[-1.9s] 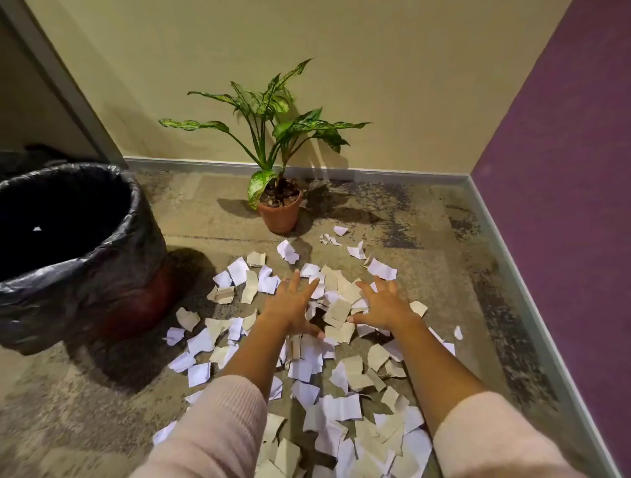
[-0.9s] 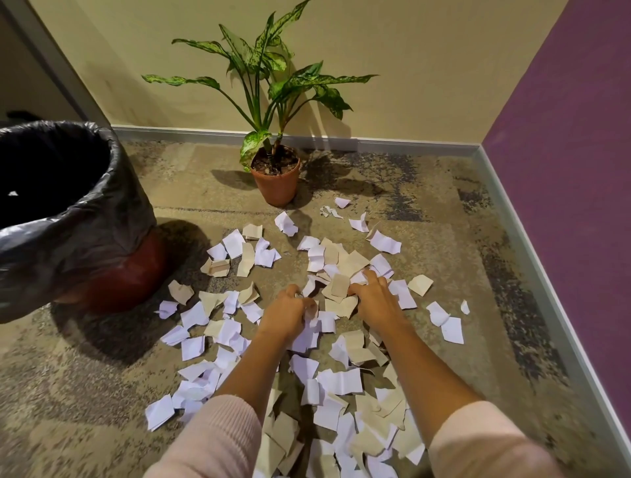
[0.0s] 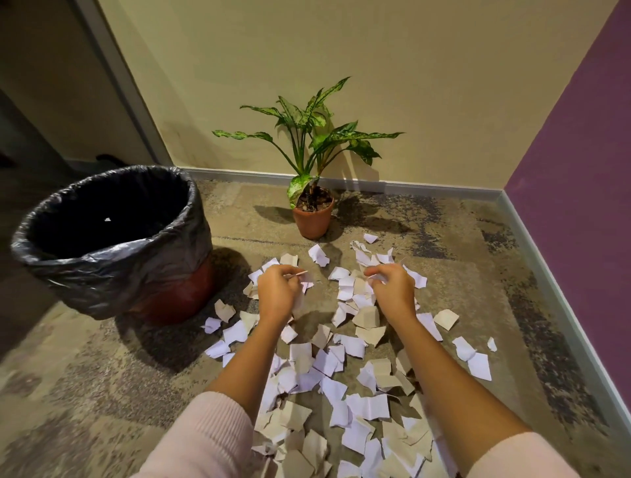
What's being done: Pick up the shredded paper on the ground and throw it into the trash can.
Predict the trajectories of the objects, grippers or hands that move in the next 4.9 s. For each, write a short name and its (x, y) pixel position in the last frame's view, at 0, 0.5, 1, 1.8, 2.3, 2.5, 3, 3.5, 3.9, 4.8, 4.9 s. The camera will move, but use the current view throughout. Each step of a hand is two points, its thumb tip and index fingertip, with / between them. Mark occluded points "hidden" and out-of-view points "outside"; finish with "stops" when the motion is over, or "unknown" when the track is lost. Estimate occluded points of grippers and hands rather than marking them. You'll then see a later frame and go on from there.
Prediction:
handful of torn paper scraps: (295, 280) (196, 206) (85, 191) hidden hidden hidden hidden hidden hidden hidden hidden
handful of torn paper scraps: (373, 272) (235, 189) (136, 163) hidden hidden hidden hidden hidden hidden hidden hidden
handful of torn paper scraps: hidden hidden hidden hidden hidden hidden hidden hidden (343, 350) (324, 361) (324, 362)
handful of torn paper scraps: hidden hidden hidden hidden hidden hidden hidden (393, 379) (383, 336) (338, 354) (332, 365)
left hand: (289, 277)/(301, 271) (189, 186)/(194, 180) (74, 176)/(79, 170) (134, 185)/(129, 177) (290, 256)/(292, 242) (333, 310)/(334, 291) (365, 386)/(373, 361) (368, 378)/(372, 376) (333, 347)/(324, 362) (319, 376)/(328, 340) (318, 373)/(325, 345)
right hand: (373, 278)/(363, 272) (235, 200)/(225, 189) (145, 175)/(126, 167) (162, 187)/(151, 176) (294, 261)/(295, 247) (330, 312)/(333, 293) (380, 377)/(383, 358) (403, 385)/(397, 366) (383, 342)/(389, 345) (325, 384)/(334, 344) (328, 383)/(333, 349)

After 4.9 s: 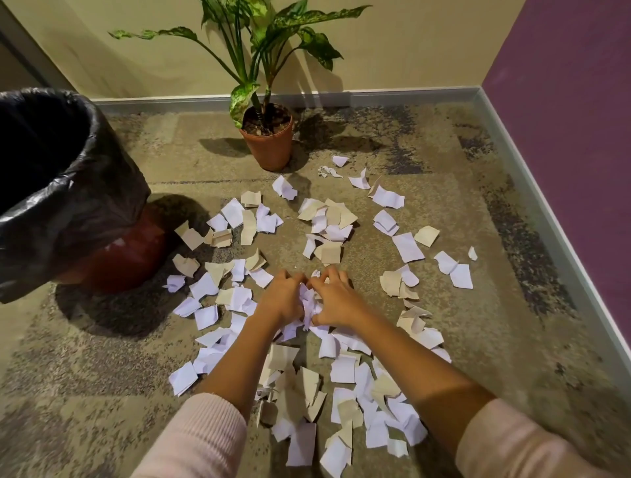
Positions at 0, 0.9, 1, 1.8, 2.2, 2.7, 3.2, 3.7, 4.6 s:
handful of torn paper scraps: (305, 300) (232, 239) (209, 214) outside hidden hidden hidden hidden hidden
handful of torn paper scraps: (314, 301) (304, 257) (274, 234) outside hidden hidden hidden hidden hidden
left hand: (300, 311)/(304, 283) (244, 232)/(235, 232) (222, 209)/(213, 211) outside outside (150, 137)/(159, 131) (316, 265)/(315, 254) (389, 372)/(379, 307) (359, 355)/(369, 336)
right hand: (312, 319)/(312, 285) (290, 240)/(290, 234) (264, 220)/(264, 213) outside outside (164, 135)/(161, 138) (316, 265)/(315, 261) (373, 335)/(373, 311) (402, 387)/(395, 326)

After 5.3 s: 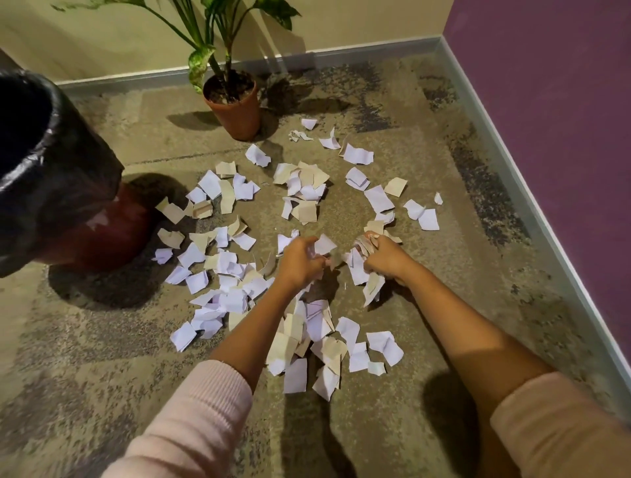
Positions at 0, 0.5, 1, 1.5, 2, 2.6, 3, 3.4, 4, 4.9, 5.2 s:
handful of torn paper scraps: (321, 247) (233, 197) (27, 85) outside hidden hidden hidden hidden hidden hidden hidden
large handful of torn paper scraps: (363, 262) (303, 202) (149, 115) outside (12, 156) hidden hidden hidden hidden hidden hidden
left hand: (326, 257)/(311, 235) (254, 197)/(232, 196) (42, 81)/(39, 81) outside outside (126, 122)/(108, 97) (275, 232)/(260, 203) (318, 306)/(306, 255) (302, 351)/(298, 283) (285, 312)/(266, 265) (279, 339)/(245, 270)
right hand: (365, 267)/(362, 245) (300, 211)/(301, 190) (132, 124)/(134, 93) outside outside (108, 112)/(119, 92) (257, 214)/(267, 193) (311, 282)/(318, 244) (313, 344)/(304, 281) (305, 270)/(307, 245) (278, 298)/(288, 255)

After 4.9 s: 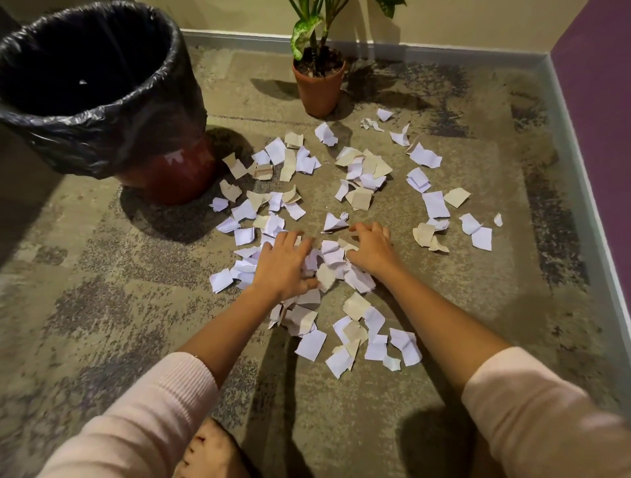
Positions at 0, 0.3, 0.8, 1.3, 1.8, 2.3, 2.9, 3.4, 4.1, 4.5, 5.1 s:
handful of torn paper scraps: (286, 258) (281, 256) (293, 269) (291, 271) (268, 228) (237, 138) (67, 24) (98, 89) hidden hidden hidden
handful of torn paper scraps: (338, 256) (329, 256) (312, 268) (308, 271) (301, 220) (285, 146) outside (116, 58) hidden hidden hidden
left hand: (319, 284)/(313, 236) (307, 307)/(292, 235) (303, 300)/(302, 257) (291, 276)/(295, 266) (262, 237)/(270, 227) (243, 140)/(241, 131) (86, 32)/(72, 27) (10, 8)/(53, 35) (147, 7)/(166, 11) (303, 155)/(304, 151) (360, 300)/(360, 267)
right hand: (347, 251)/(354, 228) (316, 269)/(333, 233) (309, 303)/(309, 254) (314, 276)/(305, 263) (300, 229)/(299, 217) (272, 164)/(273, 154) (127, 38)/(126, 11) (75, 12)/(97, 13) (188, 36)/(199, 48) (300, 170)/(301, 163) (358, 305)/(359, 255)

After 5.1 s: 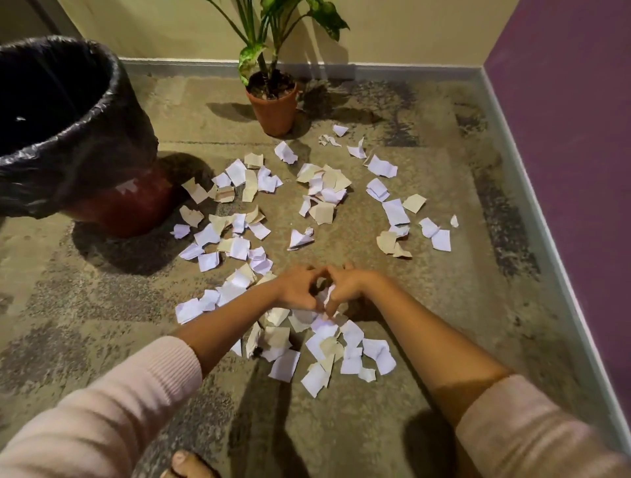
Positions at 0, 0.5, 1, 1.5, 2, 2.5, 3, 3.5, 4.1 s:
handful of torn paper scraps: (301, 317) (305, 322) (303, 318) (294, 303) (245, 242) (126, 136) (23, 93) hidden hidden
handful of torn paper scraps: (327, 313) (321, 322) (316, 318) (315, 300) (281, 235) (183, 123) (61, 55) hidden hidden
left hand: (328, 314)/(327, 280) (311, 363)/(313, 287) (309, 326)/(314, 297) (295, 302)/(299, 301) (249, 238)/(254, 236) (131, 129)/(131, 121) (21, 80)/(5, 73) (50, 81)/(26, 62) (295, 235)/(288, 202)
right hand: (327, 319)/(326, 268) (329, 359)/(316, 281) (325, 327)/(321, 290) (317, 301)/(321, 276) (274, 243)/(282, 225) (176, 142)/(181, 121) (39, 64)/(68, 51) (65, 75)/(76, 62) (285, 228)/(284, 215)

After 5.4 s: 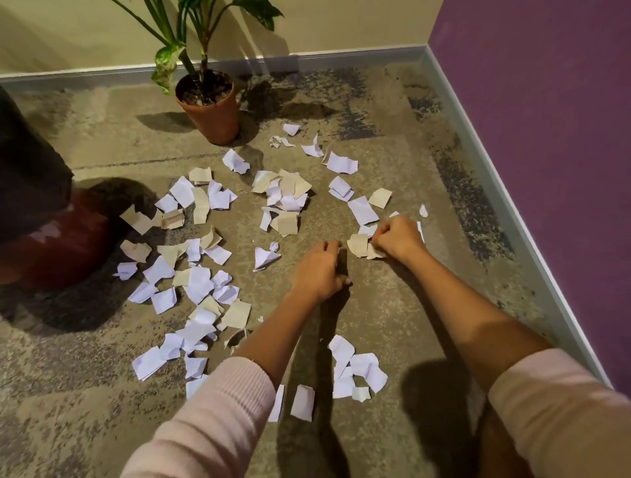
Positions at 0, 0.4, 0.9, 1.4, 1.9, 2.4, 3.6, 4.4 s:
handful of torn paper scraps: (284, 195) (284, 195) (284, 195) (286, 198) (286, 200) (282, 209) outside outside
handful of torn paper scraps: (367, 210) (367, 210) (360, 206) (360, 203) (300, 196) (296, 204) (86, 121) outside
left hand: (352, 280)/(339, 240) (388, 271)/(372, 220) (334, 231)/(340, 221) (292, 236)/(261, 178) (292, 237)/(287, 184) (277, 223)/(281, 213) (14, 116)/outside outside
right hand: (383, 239)/(381, 244) (402, 239)/(434, 213) (364, 227)/(366, 203) (356, 221)/(379, 187) (296, 223)/(307, 177) (307, 219)/(303, 212) (106, 146)/(103, 136) outside

